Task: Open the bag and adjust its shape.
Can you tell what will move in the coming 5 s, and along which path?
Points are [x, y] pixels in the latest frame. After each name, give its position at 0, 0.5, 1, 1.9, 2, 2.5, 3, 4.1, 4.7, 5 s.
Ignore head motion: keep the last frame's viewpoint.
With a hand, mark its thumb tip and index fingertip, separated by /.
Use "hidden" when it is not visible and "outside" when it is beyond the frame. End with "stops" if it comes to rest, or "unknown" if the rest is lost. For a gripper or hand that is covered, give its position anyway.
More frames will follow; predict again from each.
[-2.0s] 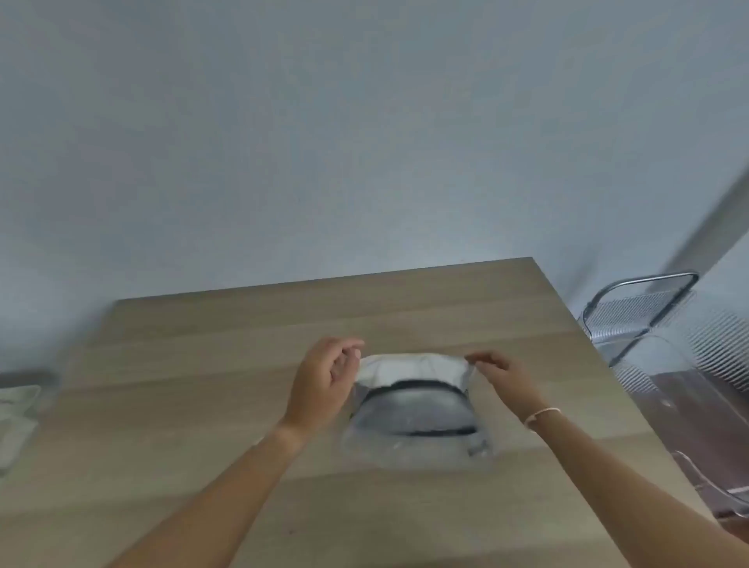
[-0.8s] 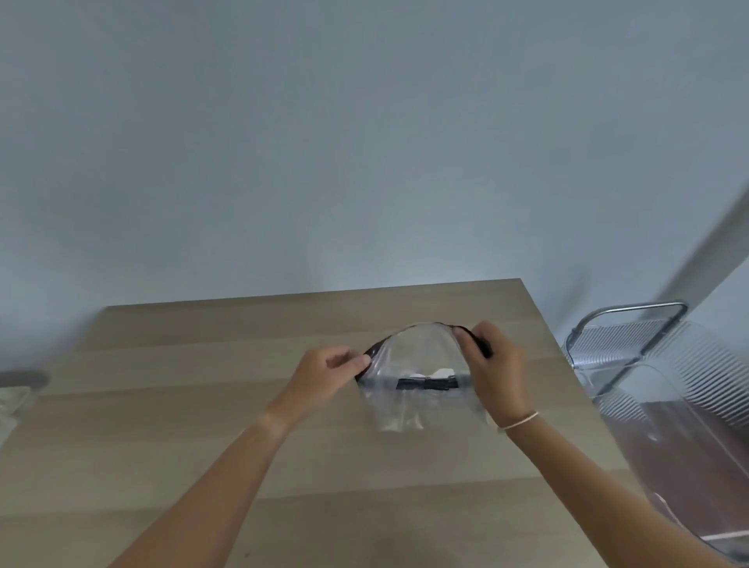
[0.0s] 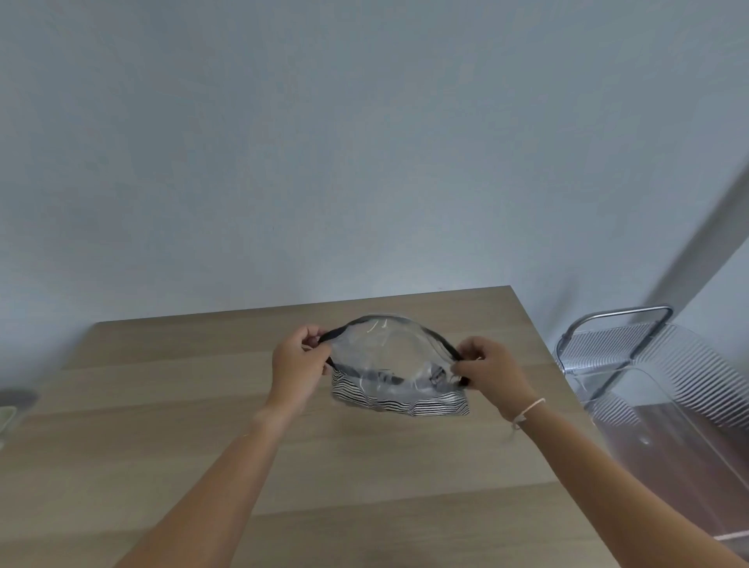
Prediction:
clear zip bag with black stripes: [396, 367] [404, 358] [398, 354] [395, 362] [395, 363] [394, 364] [383, 379] [361, 381] [374, 364] [395, 325]
left hand: [326, 347]/[334, 338] [352, 352]/[352, 344] [361, 360]/[349, 334] [365, 369]/[341, 336] [363, 367]/[340, 333] [323, 357]/[337, 363] [304, 350]/[312, 364] [366, 306]/[374, 304] [389, 283]/[395, 276] [272, 327]/[274, 292]
right hand: [455, 371]/[454, 362] [458, 336]/[463, 339] [434, 375]/[436, 373] [424, 358]/[435, 358] [431, 354]/[443, 358] [442, 348]/[459, 314] [437, 351]/[437, 351] [409, 357]/[421, 370] [396, 327]/[393, 328] [427, 288]/[419, 292]

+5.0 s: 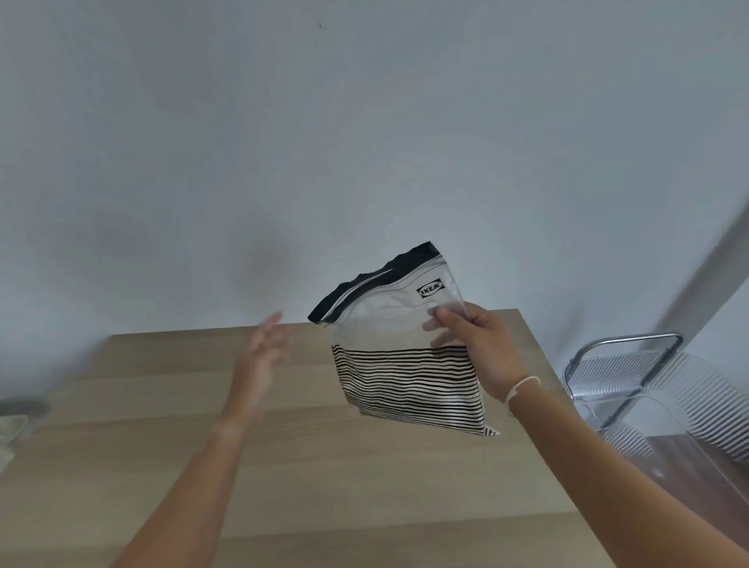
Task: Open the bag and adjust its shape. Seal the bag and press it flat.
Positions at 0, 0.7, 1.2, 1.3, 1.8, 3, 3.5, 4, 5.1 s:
clear zip bag with black stripes: [404, 345] [405, 359] [415, 368] [417, 374] [412, 369] [390, 382] [399, 385] stops
left hand: [284, 344]/[287, 311] [344, 357]/[349, 357] [375, 353]/[372, 351] [380, 354]/[375, 352] [334, 372]/[331, 376] [329, 326]/[333, 327] [322, 351]/[326, 352] [318, 343]/[314, 352] [326, 346]/[335, 350]
right hand: [436, 311]/[427, 314] [464, 339]/[468, 327] [386, 327]/[392, 278] [388, 319]/[385, 301] [436, 286]/[436, 294] [465, 342]/[462, 342] [472, 330]/[475, 333] [477, 328]/[479, 331] [462, 344]/[459, 342]

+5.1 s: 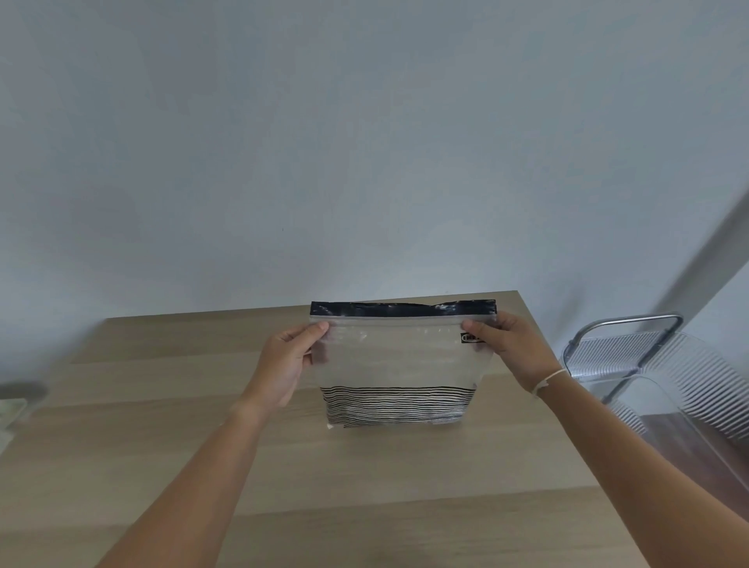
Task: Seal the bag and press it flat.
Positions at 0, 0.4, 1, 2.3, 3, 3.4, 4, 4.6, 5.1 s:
clear zip bag with black stripes: [400, 367] [404, 369] [401, 373] [401, 368] [393, 358] [396, 358] [397, 363] [395, 371] [387, 378]
left hand: [324, 327]/[334, 331] [336, 332]/[342, 332] [344, 339]/[348, 339] [354, 333]/[356, 327] [377, 348]/[369, 355] [398, 346]/[383, 351] [408, 344]/[398, 350] [413, 344]/[399, 348] [414, 350]/[405, 354]
right hand: [463, 324]/[460, 323] [463, 321]/[462, 324] [456, 332]/[453, 327] [459, 320]/[454, 314] [450, 330]/[449, 327] [439, 326]/[440, 322] [437, 330]/[438, 325] [437, 316]/[435, 323] [434, 331]/[430, 324]

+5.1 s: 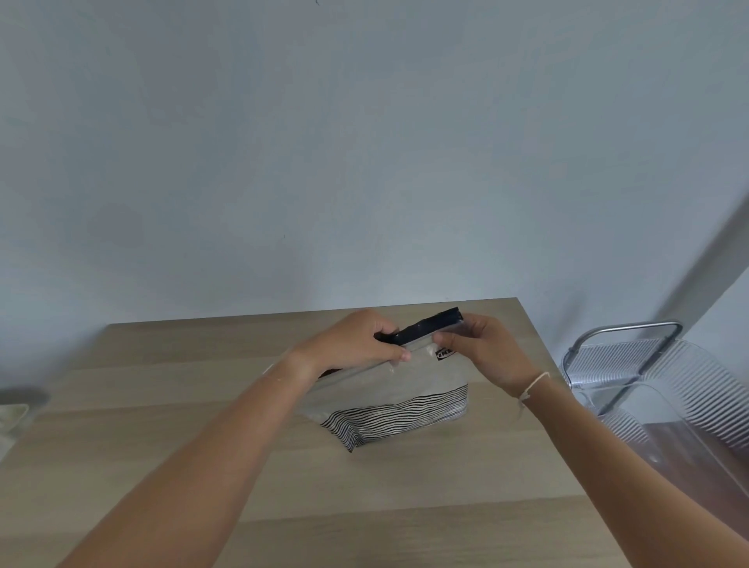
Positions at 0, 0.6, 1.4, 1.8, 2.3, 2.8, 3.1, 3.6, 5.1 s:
clear zip bag with black stripes: [386, 384] [394, 380] [398, 380] [408, 374] [412, 367] [408, 363] [404, 397] [404, 450] [409, 443]
left hand: [412, 356]/[404, 360] [383, 365]/[370, 365] [363, 355]/[352, 356] [348, 349]/[343, 349] [342, 340]/[345, 341] [346, 368]/[352, 370] [339, 363]/[351, 366] [357, 420]/[341, 389] [389, 426]/[379, 393]
right hand: [433, 338]/[428, 331] [446, 334]/[440, 325] [459, 326]/[455, 317] [468, 322]/[463, 313] [477, 327]/[472, 323] [462, 377]/[458, 362] [457, 382]/[455, 390] [429, 421]/[445, 384] [415, 421]/[424, 390]

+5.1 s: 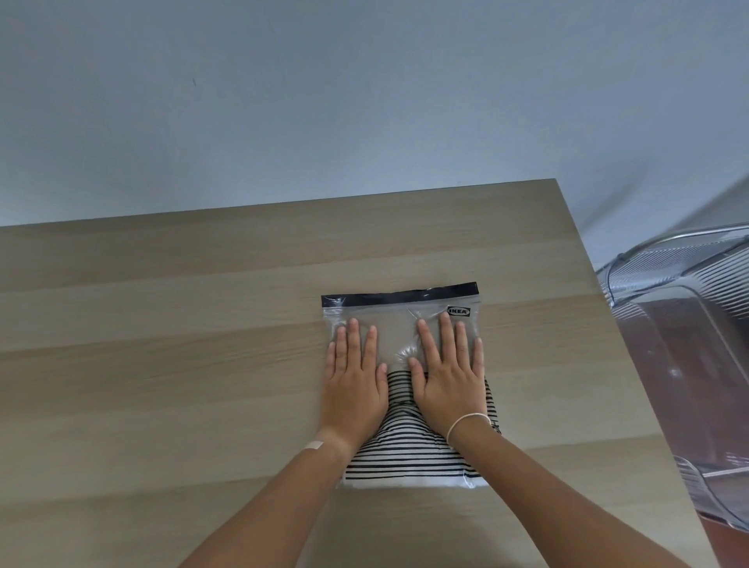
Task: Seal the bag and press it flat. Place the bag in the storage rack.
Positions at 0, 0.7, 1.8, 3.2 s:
clear zip bag with black stripes: [406, 384] [405, 387] [408, 390] [443, 383]
left hand: [381, 362]/[369, 323] [376, 349]/[372, 313] [394, 380]/[378, 337] [368, 369]/[375, 346]
right hand: [415, 358]/[427, 318] [412, 352]/[428, 310] [420, 375]/[434, 333] [521, 407]/[522, 369]

